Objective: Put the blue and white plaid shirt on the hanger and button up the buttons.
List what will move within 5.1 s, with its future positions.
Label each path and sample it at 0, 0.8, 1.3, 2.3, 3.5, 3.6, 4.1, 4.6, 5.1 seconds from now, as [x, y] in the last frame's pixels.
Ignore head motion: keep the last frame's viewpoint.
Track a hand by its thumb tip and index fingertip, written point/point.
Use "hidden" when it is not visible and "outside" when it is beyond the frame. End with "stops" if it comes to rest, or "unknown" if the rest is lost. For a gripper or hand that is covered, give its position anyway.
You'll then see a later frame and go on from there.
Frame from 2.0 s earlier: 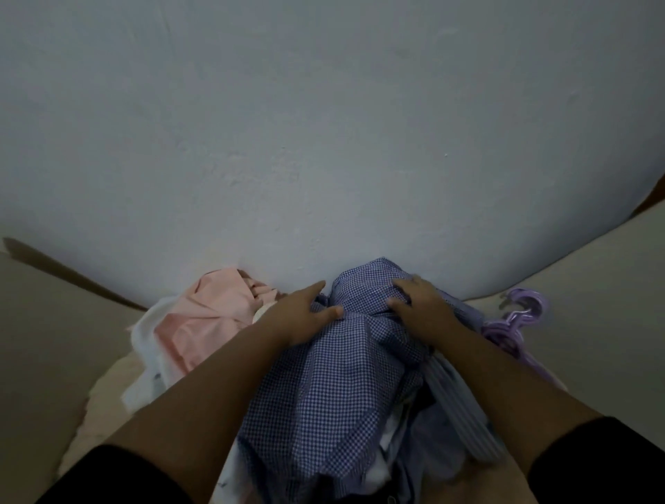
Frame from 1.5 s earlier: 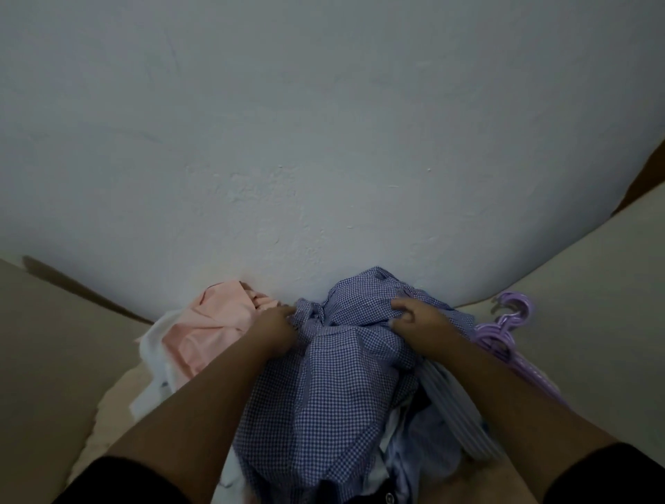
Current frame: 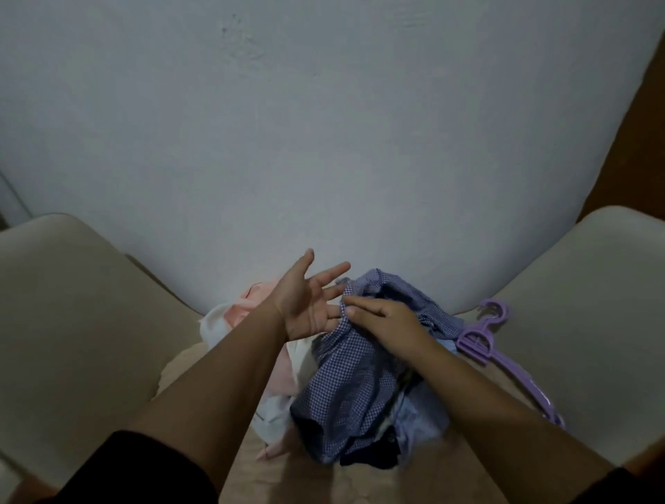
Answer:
blue and white plaid shirt: [353, 379] [537, 412] [547, 396] [485, 387] [464, 342] [473, 351] [498, 351] [436, 286] [440, 326]
left hand: [315, 253]/[356, 270] [485, 235]/[515, 217] [459, 158]/[491, 159] [349, 26]/outside [365, 202]/[375, 181] [381, 199]/[410, 195] [470, 250]/[450, 220] [271, 92]/[297, 78] [208, 112]/[281, 143]
right hand: [344, 309]/[340, 293] [588, 268]/[550, 246] [570, 291]/[536, 285] [423, 145]/[374, 108] [411, 120]/[401, 109] [424, 116]/[411, 111] [480, 80]/[463, 78] [509, 134]/[491, 129] [608, 5]/[526, 10]

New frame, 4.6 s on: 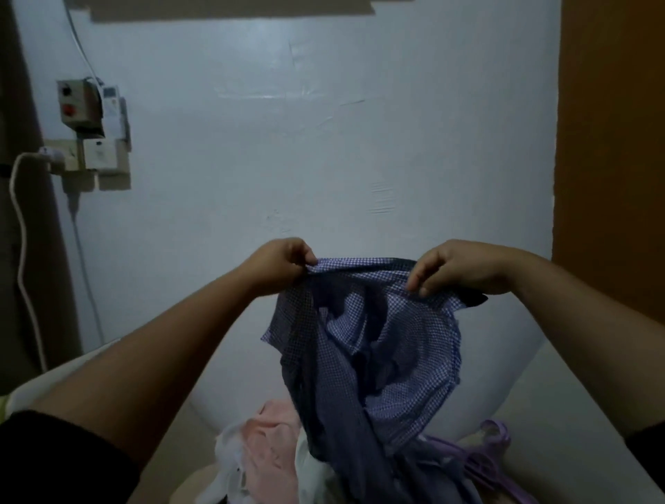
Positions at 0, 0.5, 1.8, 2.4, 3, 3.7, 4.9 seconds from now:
blue and white plaid shirt: [369, 374] [364, 383] [379, 391] outside outside outside outside
left hand: [298, 271]/[311, 267] [267, 286]/[302, 301] [267, 217]/[294, 158] [302, 409]/[316, 366] [326, 442]/[325, 419] [383, 489]/[370, 464] [387, 497]/[369, 465]
right hand: [421, 294]/[408, 294] [450, 242]/[409, 248] [540, 217]/[525, 144] [432, 400]/[428, 361] [396, 445]/[398, 415] [472, 485]/[480, 480] outside/[537, 503]

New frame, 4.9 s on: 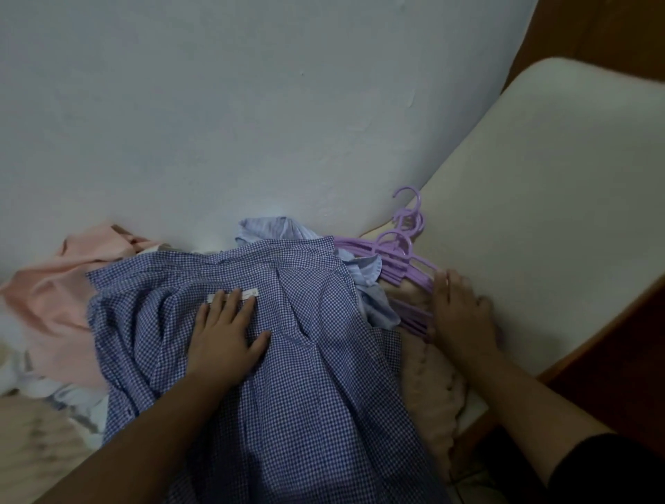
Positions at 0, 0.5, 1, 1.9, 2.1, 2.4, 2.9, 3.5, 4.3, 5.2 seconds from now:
blue and white plaid shirt: [281, 379] [274, 388] [257, 418] [246, 428] [232, 423] [222, 408] [254, 381] [241, 400] [232, 409] [229, 411]
purple plastic hanger: [395, 257] [406, 209] [294, 283] [248, 301] [225, 266] [220, 271] [230, 283] [198, 299] [221, 279] [221, 279]
left hand: [271, 326]/[250, 290] [263, 323]/[243, 280] [165, 354]/[161, 334] [169, 298]/[142, 272] [168, 282]/[152, 262] [189, 304]/[151, 263] [224, 331]/[217, 254] [195, 355]/[174, 271] [195, 368]/[178, 327] [199, 327]/[203, 307]
right hand: [440, 344]/[444, 290] [431, 300]/[463, 238] [347, 358]/[353, 281] [302, 356]/[302, 271] [263, 337]/[285, 252] [260, 333]/[272, 251] [311, 274]/[321, 261] [322, 251]/[311, 244] [239, 356]/[251, 333] [244, 318]/[242, 304]

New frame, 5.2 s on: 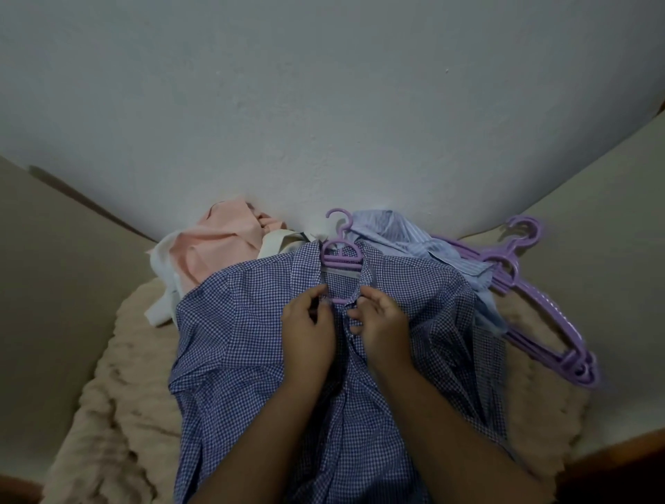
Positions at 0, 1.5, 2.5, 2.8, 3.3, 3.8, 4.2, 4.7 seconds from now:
left hand: [325, 299]/[327, 282] [323, 299]/[323, 286] [332, 299]/[336, 285] [332, 297]/[335, 286] [333, 289]/[339, 289] [339, 301]/[338, 291] [333, 312]/[328, 300] [329, 333]/[321, 316]
right hand: [362, 298]/[359, 285] [336, 285]/[336, 280] [344, 292]/[343, 287] [346, 293]/[344, 286] [345, 297]/[340, 290] [346, 299]/[344, 292] [357, 312]/[356, 303] [344, 330]/[346, 320]

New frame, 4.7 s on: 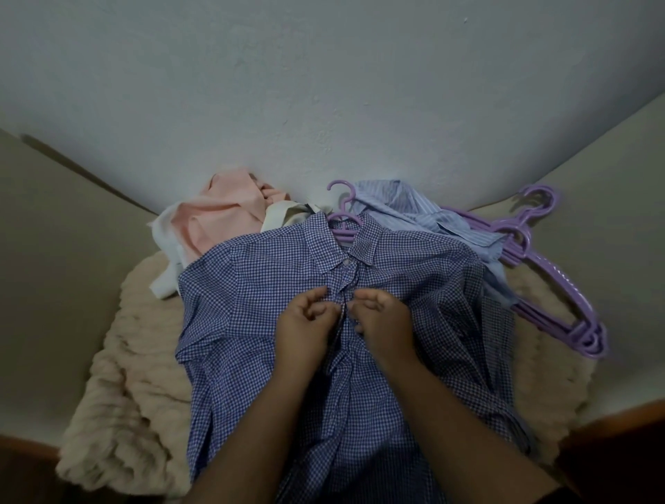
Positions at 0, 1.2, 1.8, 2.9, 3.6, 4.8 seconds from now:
blue and white plaid shirt: [345, 358] [349, 371] [349, 371] [352, 390] [353, 398] [354, 357]
left hand: [336, 304]/[328, 287] [346, 313]/[327, 290] [342, 307]/[327, 291] [344, 368]/[323, 342] [346, 369]/[338, 353] [343, 289]/[334, 276]
right hand: [351, 301]/[353, 291] [353, 309]/[345, 302] [361, 298]/[358, 288] [371, 369]/[371, 356] [363, 367]/[364, 359] [383, 266]/[385, 263]

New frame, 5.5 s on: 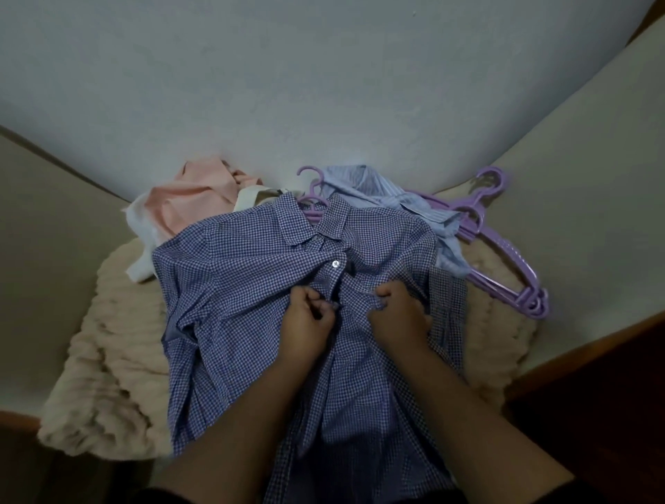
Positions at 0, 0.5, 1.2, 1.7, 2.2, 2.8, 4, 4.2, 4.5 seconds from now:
blue and white plaid shirt: [332, 333] [322, 350] [325, 350] [325, 351] [324, 352] [322, 347] [328, 334] [328, 341] [332, 341]
left hand: [327, 304]/[319, 300] [307, 356]/[286, 347] [327, 349]/[307, 332] [331, 351]/[311, 329] [331, 349]/[312, 328] [321, 334]/[310, 320] [322, 314]/[314, 304] [329, 329]/[314, 310] [329, 319]/[315, 309]
right hand: [375, 307]/[376, 291] [344, 354]/[343, 343] [344, 344]/[352, 336] [344, 340]/[355, 338] [337, 339]/[347, 335] [338, 322]/[345, 316] [364, 317]/[368, 301] [353, 316]/[360, 300] [365, 304]/[369, 284]

